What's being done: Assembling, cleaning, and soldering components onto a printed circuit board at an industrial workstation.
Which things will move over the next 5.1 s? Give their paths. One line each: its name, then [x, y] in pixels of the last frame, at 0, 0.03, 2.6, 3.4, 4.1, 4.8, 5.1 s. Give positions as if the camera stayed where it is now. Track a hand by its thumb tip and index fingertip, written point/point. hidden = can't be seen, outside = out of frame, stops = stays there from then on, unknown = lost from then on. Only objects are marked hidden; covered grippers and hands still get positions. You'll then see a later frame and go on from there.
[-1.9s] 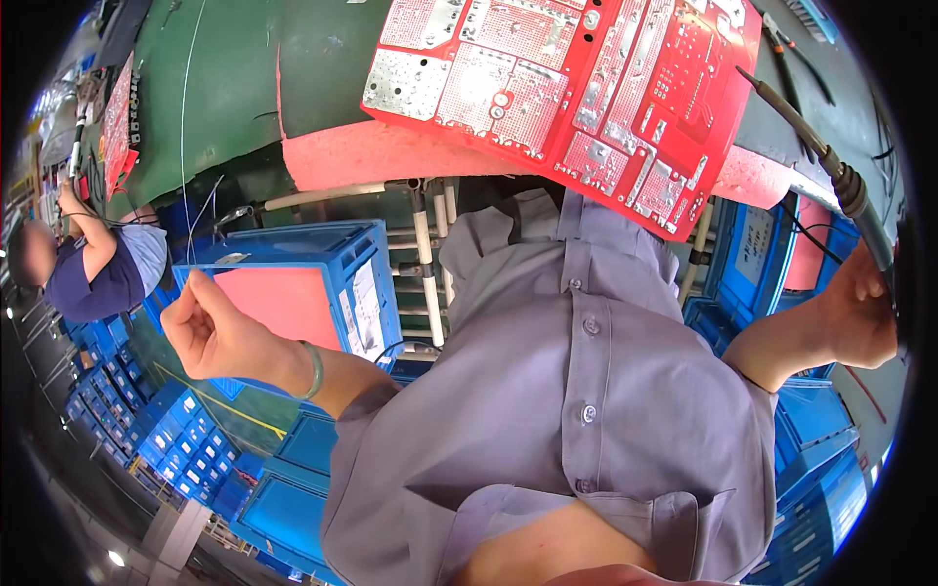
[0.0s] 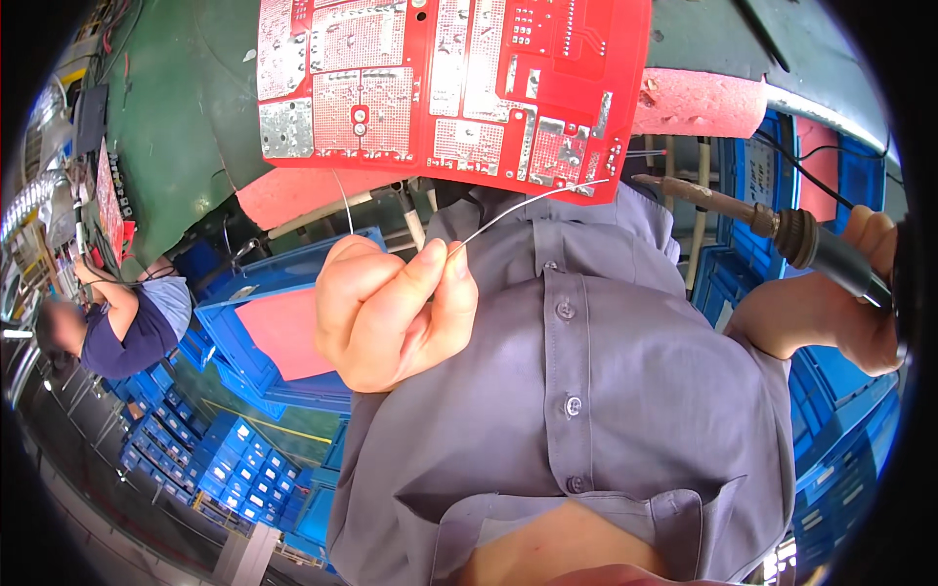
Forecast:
red printed circuit board: [440, 51] [440, 51] [440, 51] [440, 51] [431, 31] [449, 19] [442, 26]
soldering iron: [794, 237] [792, 238] [815, 223] hidden hidden hidden hidden
solder wire: [469, 239] [471, 238] [370, 186] [229, 140] [191, 128] [216, 127] [214, 134]
left hand: [453, 240]/[433, 235] [448, 239]/[435, 237] [369, 203]/[348, 209] [201, 178]/[211, 173] [255, 120]/[277, 114] [277, 102]/[296, 97] [272, 110]/[291, 101]

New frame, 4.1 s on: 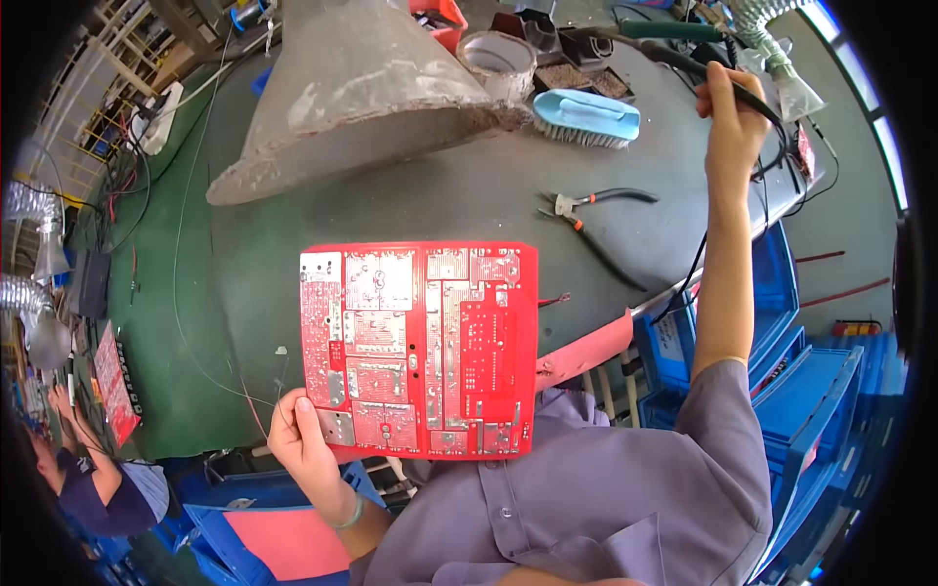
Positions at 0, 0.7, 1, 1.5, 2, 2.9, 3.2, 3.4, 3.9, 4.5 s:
red printed circuit board: [416, 352] [442, 331] [441, 339] [445, 339] [437, 335] [423, 347] [422, 349] [421, 348] [419, 350] [435, 342]
solder wire: [242, 393] [263, 396] [263, 403] [266, 403] [277, 397] [275, 400] [272, 396] [273, 398] [271, 400] [279, 390]
black and orange cutting pliers: [592, 217] [592, 217] [592, 217] [592, 217] [644, 245] [594, 413] [590, 418] [585, 425] [568, 431] [584, 434]
left hand: [297, 399]/[309, 394] [313, 389]/[324, 385] [311, 396]/[322, 389] [318, 401]/[323, 387] [303, 391]/[306, 375] [304, 387]/[304, 368] [297, 384]/[298, 364] [300, 387]/[300, 367] [295, 391]/[298, 371] [300, 385]/[300, 364]
right hand: [712, 67]/[709, 74] [597, 20]/[601, 27] [619, 107]/[617, 73] [604, 266]/[597, 179] [647, 265]/[640, 227] [644, 420]/[611, 390] [636, 428]/[602, 398] [639, 431]/[601, 401] [616, 432]/[584, 409] [612, 451]/[583, 414]

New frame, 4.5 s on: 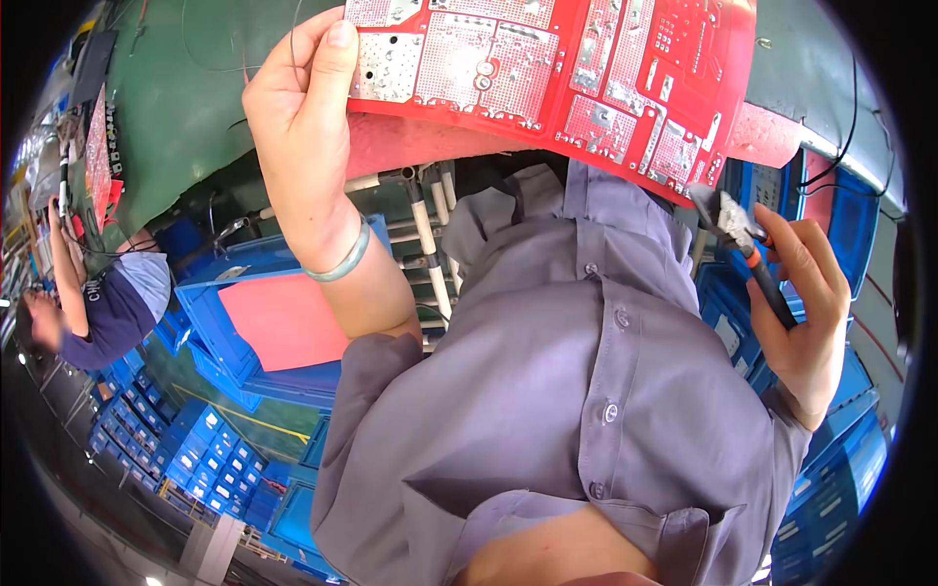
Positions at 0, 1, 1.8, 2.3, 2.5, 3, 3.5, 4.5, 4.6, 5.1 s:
red printed circuit board: [557, 44] [561, 46] [555, 41] [551, 40] [531, 42] [543, 44] [550, 40] [488, 42] [517, 38] [498, 42]
black and orange cutting pliers: [747, 242] [696, 205] [705, 127] [669, 160] [672, 158] [679, 165] [684, 171] stops
left hand: [332, 30]/[342, 13] [338, 28]/[351, 8] [339, 31]/[355, 9] [355, 25]/[376, 11] [350, 15]/outside [356, 24]/[379, 11] [360, 20]/[381, 6] [292, 60]/[324, 21] [318, 46]/[349, 17] [307, 52]/[339, 21]
right hand: [754, 291]/[761, 211] [740, 247]/[737, 168] [723, 203]/[718, 108] [722, 223]/[683, 111] [727, 218]/[681, 113] [729, 226]/[690, 117] [730, 224]/[692, 126] [718, 223]/[691, 123] stops

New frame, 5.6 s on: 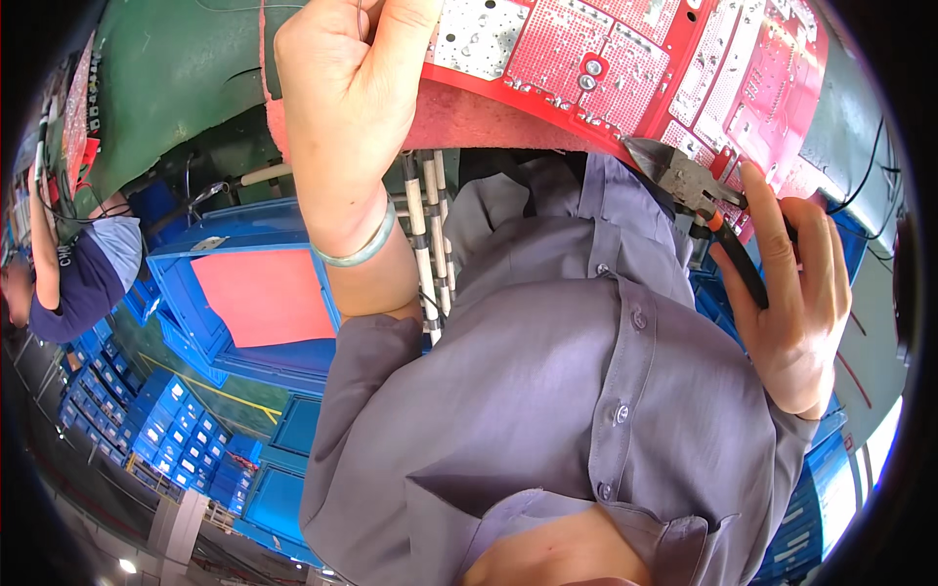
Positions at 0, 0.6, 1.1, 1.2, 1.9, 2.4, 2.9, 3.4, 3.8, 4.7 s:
red printed circuit board: [652, 56] [659, 52] [662, 47] [652, 46] [661, 40] [670, 41] [677, 46] [672, 34] [670, 28] [664, 12]
solder wire: hidden hidden outside [372, 9] [372, 7] [388, 8] [403, 5] [401, 1] [386, 4] [354, 3]
black and orange cutting pliers: [712, 199] [708, 187] [664, 258] [687, 203] [683, 188] [669, 154] [667, 157] [656, 155] [632, 176] [678, 166]
right hand: [743, 253]/[752, 174] [750, 250]/[758, 156] [721, 294]/[717, 214] [725, 264]/[727, 173] [719, 244]/[721, 154] [718, 225]/[715, 119] [719, 216]/[707, 121] [716, 220]/[709, 114] [695, 223]/[683, 132] [724, 233]/[730, 112]

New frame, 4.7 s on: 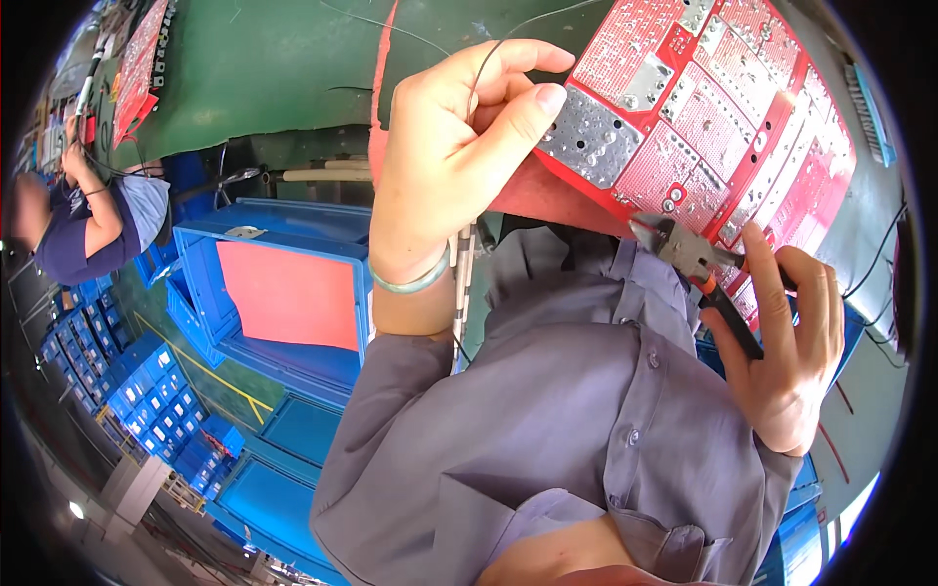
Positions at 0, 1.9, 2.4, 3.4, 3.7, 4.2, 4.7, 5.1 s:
red printed circuit board: [725, 139] [731, 140] [726, 135] [722, 128] [722, 133] [730, 120] [713, 137] [709, 138]
solder wire: [481, 66] [517, 77] [469, 40] outside stops
black and orange cutting pliers: [705, 264] [881, 212] [844, 152] [853, 151] stops
light blue scrub brush: hidden hidden hidden hidden hidden hidden [833, 170] [841, 119]
left hand: [552, 87]/[560, 65] [582, 125]/[569, 66] outside [576, 86]/[575, 32] [602, 55]/[604, 29] [598, 41]/[599, 24] [627, 79]/outside [629, 87]/[604, 5]
right hand: [730, 320]/[755, 231] [865, 239]/[883, 218] [836, 168]/[853, 150] unknown

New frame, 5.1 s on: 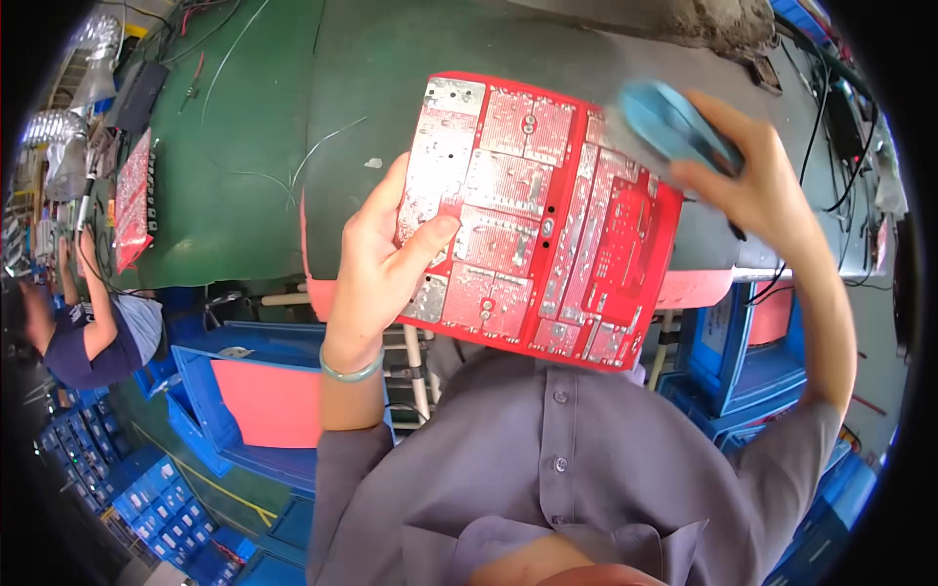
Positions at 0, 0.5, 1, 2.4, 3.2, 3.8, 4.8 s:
red printed circuit board: [539, 223] [535, 218] [543, 230] [544, 263] [543, 227] [547, 224] [544, 187]
light blue scrub brush: [674, 135] [662, 126] [616, 376] [594, 404] [596, 371] [523, 91] [470, 298]
left hand: [455, 214]/[437, 150] [448, 204]/[436, 147] [455, 191]/[443, 137] [467, 204]/[471, 150] [421, 201]/[441, 165] [433, 325]/[440, 217] [415, 319]/[446, 200]
right hand: [667, 153]/[656, 90] [662, 191]/[652, 118] [657, 385]/[645, 339] [617, 429]/[601, 388] [602, 400]/[587, 351] [548, 156]/[513, 89] [524, 316]/[453, 253]

